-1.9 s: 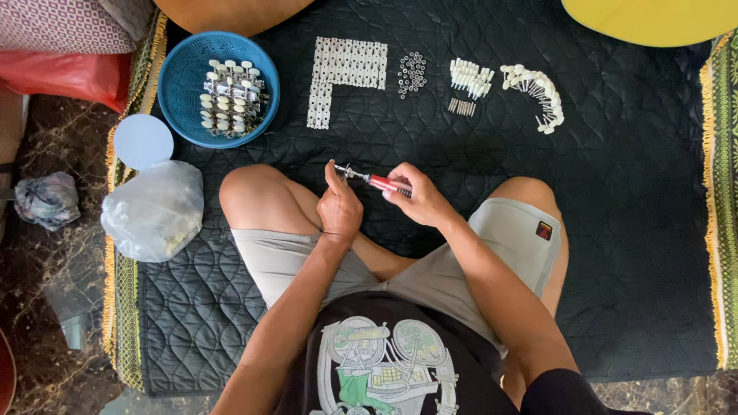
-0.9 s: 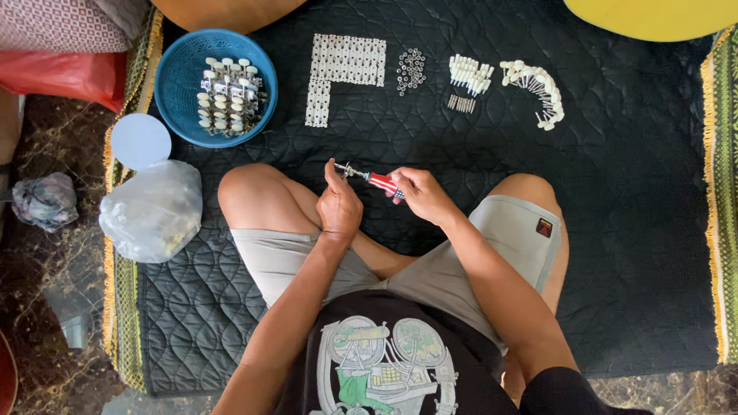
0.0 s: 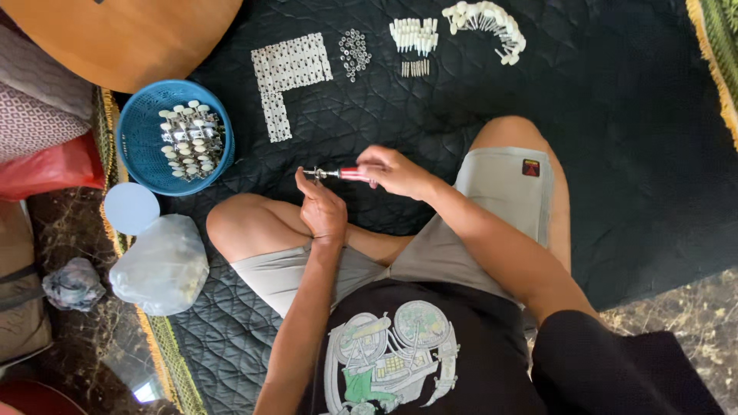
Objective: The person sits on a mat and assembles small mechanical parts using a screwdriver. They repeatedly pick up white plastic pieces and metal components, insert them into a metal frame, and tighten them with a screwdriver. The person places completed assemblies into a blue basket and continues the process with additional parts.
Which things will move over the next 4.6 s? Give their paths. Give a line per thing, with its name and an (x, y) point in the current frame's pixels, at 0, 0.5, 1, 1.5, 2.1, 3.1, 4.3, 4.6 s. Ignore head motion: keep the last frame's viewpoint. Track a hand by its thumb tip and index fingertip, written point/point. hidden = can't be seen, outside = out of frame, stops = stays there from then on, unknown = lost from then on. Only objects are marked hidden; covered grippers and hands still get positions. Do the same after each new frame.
right hand: (361, 169)/(357, 166) (359, 183)/(360, 161) (360, 185)/(359, 165) (359, 184)/(358, 162) (360, 171)/(358, 174) (350, 183)/(355, 163) (359, 171)/(359, 179) (358, 184)/(359, 167)

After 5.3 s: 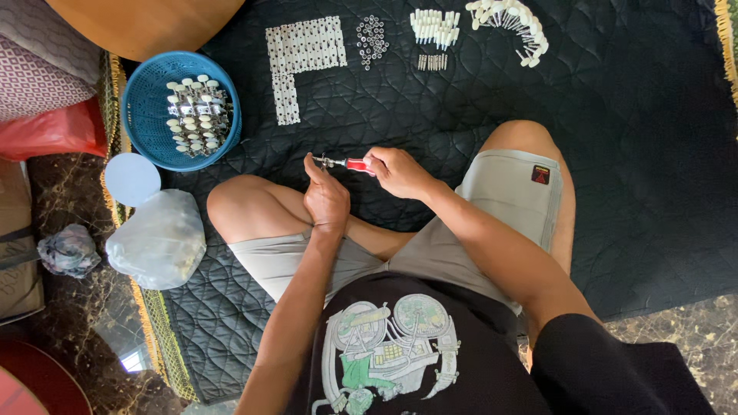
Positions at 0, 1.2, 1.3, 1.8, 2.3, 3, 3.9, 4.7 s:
flag-patterned screwdriver: (359, 165) (378, 158) (380, 158) (391, 159) stops
metal tuner frame with white knob: (322, 161) (332, 164) stops
left hand: (326, 174)/(306, 153) (334, 168)/(335, 152) (335, 168)/(339, 152) (340, 174)/(342, 154) (335, 171)/(340, 155) (330, 160)/(339, 156) stops
right hand: (368, 161)/(369, 170) (370, 167)/(367, 146) (349, 172)/(345, 151) (348, 158)/(351, 171) (350, 161)/(349, 162) (341, 177)/(347, 168) (339, 170)/(342, 169) (343, 177)/(343, 163)

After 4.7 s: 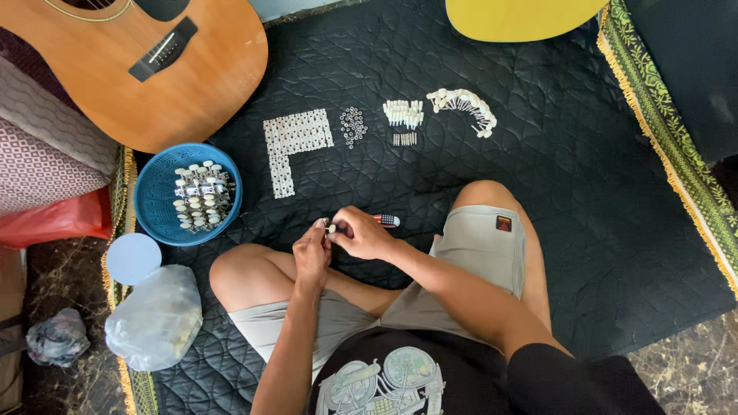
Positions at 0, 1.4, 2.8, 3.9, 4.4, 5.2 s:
white-knobbed tuning peg: hidden (488, 130) (336, 226) hidden hidden hidden
left hand: (321, 223)/(328, 220) (333, 224)/(336, 222) (331, 233)/(335, 221) (321, 232)/(335, 223) (334, 237)/(334, 215) (337, 235)/(337, 217)
right hand: (333, 238)/(333, 225) (493, 131)/(493, 130) (339, 227)/(331, 223) (339, 234)/(332, 239) (343, 230)/(328, 232) (338, 229)/(328, 232)

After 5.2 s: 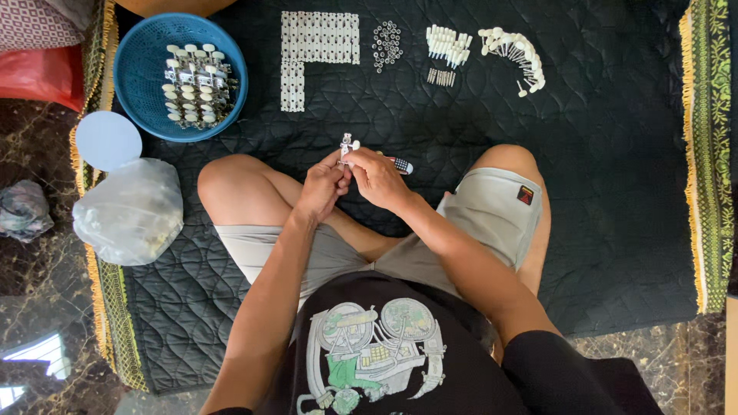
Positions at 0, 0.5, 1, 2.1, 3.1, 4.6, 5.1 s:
left hand: (347, 168)/(351, 148) (338, 171)/(339, 156) (337, 169)/(335, 157) (334, 169)/(340, 160) (325, 155)/(328, 156) stops
right hand: (354, 162)/(342, 163) (352, 168)/(343, 161) (352, 169)/(346, 159) (352, 161)/(345, 178) (343, 171)/(344, 157) (348, 166)/(348, 169) (343, 166)/(343, 170)

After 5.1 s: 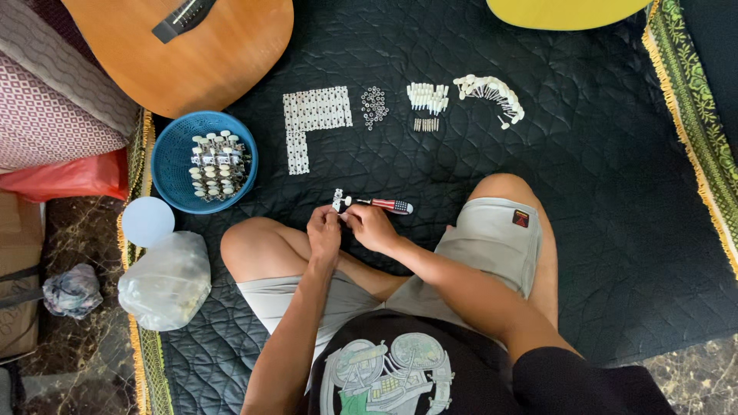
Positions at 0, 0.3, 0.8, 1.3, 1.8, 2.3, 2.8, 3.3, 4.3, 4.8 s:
small metal string post: (437, 124) (437, 124) (437, 124) (439, 121) (439, 125) (407, 153) (369, 188) (347, 209) (352, 206) hidden
left hand: (331, 211)/(337, 208) (330, 210)/(334, 207) (340, 206)/(347, 205) (350, 210)/(351, 206) (352, 209)/(352, 204) (341, 209)/(342, 205) (340, 216)/(338, 204) (344, 222)/(342, 206) (350, 220)/(355, 210) (347, 216)/(347, 206)
right hand: (344, 215)/(345, 218) (345, 216)/(343, 224) (411, 152)/(415, 147) (440, 128)/(438, 113) (438, 134)/(441, 126) (438, 145)/(446, 136) (374, 192)/(373, 184) (352, 211)/(346, 208) (350, 211)/(344, 205) (370, 128)/(375, 123)

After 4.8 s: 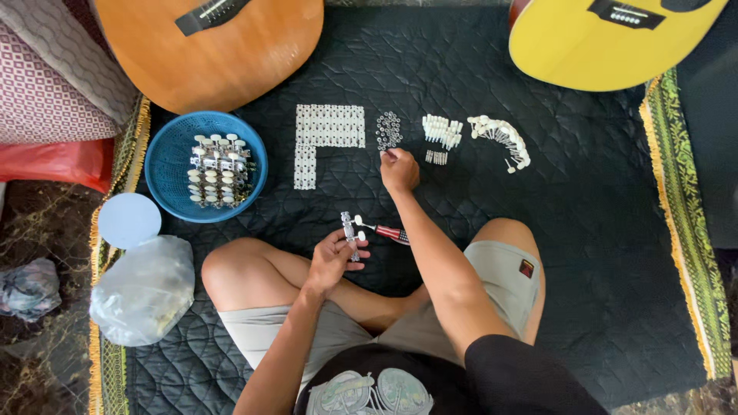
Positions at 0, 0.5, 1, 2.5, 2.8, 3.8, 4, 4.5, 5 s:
small metal gear: (387, 150) (386, 156) (361, 235) (349, 235) stops
right hand: (382, 153)/(387, 149) (386, 158)/(388, 158) (362, 235)/(361, 232) (350, 236)/(349, 236) (349, 236)/(348, 235) (349, 234)/(350, 232) (352, 231)/(351, 230) (393, 247)/(394, 229) (382, 234)/(382, 220)

